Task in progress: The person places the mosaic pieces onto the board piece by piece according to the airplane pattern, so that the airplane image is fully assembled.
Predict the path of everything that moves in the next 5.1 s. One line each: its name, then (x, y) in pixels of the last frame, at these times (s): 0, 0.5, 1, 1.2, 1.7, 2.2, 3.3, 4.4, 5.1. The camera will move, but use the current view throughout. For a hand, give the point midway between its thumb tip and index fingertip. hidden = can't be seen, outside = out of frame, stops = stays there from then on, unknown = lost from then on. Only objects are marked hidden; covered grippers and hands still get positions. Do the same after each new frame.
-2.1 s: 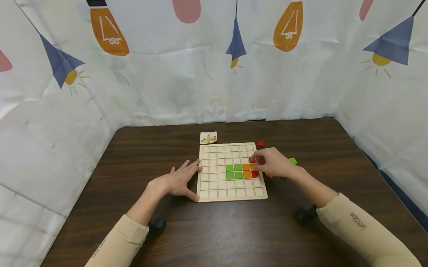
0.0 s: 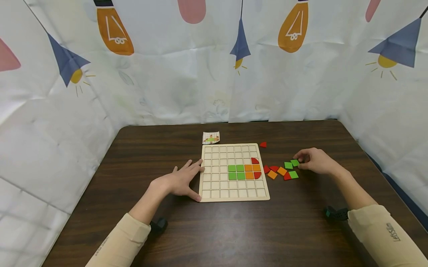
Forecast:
green square tile: (295, 162) (294, 161) (289, 156) (283, 155) (272, 156) (261, 157) (236, 165) (225, 168) (224, 169)
right hand: (292, 164) (291, 164) (285, 159) (280, 157) (268, 159) (258, 160) (231, 168) (217, 170) (220, 170)

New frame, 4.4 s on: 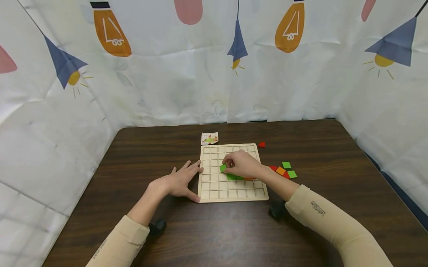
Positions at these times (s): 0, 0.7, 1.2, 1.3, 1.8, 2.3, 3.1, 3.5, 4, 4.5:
right hand: (216, 171) (218, 171) (231, 170) (234, 169) (251, 165) (271, 162) (284, 164) (284, 165) (283, 165) (280, 164)

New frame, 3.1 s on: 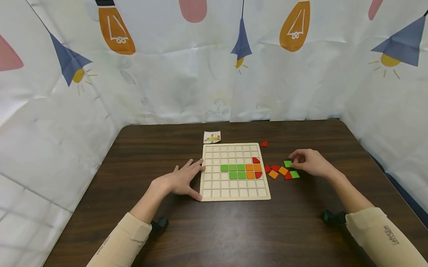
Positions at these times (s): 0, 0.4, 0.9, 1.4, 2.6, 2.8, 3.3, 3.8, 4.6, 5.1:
green square tile: (288, 164) (288, 163) (287, 162) (284, 161) (261, 163) (254, 164) (241, 168) (230, 172) (225, 175) (225, 175)
right hand: (286, 164) (286, 165) (286, 165) (282, 164) (258, 165) (251, 167) (237, 170) (225, 174) (219, 177) (219, 177)

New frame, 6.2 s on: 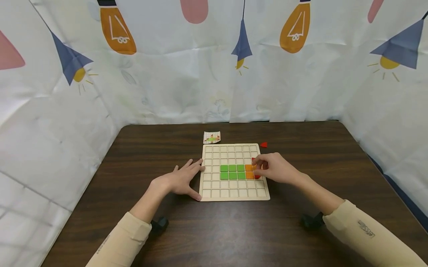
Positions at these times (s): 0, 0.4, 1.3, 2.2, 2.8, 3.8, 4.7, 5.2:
green square tile: (294, 175) (294, 175) (294, 175) (294, 175) (295, 174) (279, 167) (247, 165) (233, 169)
right hand: (248, 172) (263, 167) (286, 169) (291, 178) (292, 177) (277, 170) (243, 168) (229, 171)

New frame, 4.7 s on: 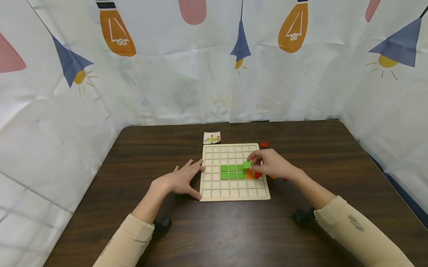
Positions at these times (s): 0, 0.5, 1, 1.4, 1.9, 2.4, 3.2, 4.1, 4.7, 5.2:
green square tile: (247, 165) (233, 169) (222, 174) (218, 176) stops
right hand: (243, 168) (229, 171) (216, 175) (211, 177) (210, 179) (210, 178) (233, 162) (260, 146) stops

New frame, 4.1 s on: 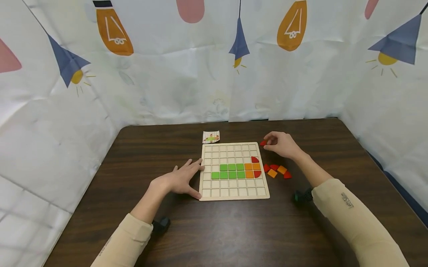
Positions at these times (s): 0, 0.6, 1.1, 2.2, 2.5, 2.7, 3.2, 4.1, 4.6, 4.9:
red quarter-circle tile: (263, 143) (263, 143) (263, 144) (256, 145) (250, 149) (246, 151) (232, 159) (218, 166) stops
right hand: (259, 144) (259, 143) (259, 145) (252, 147) (245, 150) (240, 153) (226, 161) (211, 168) stops

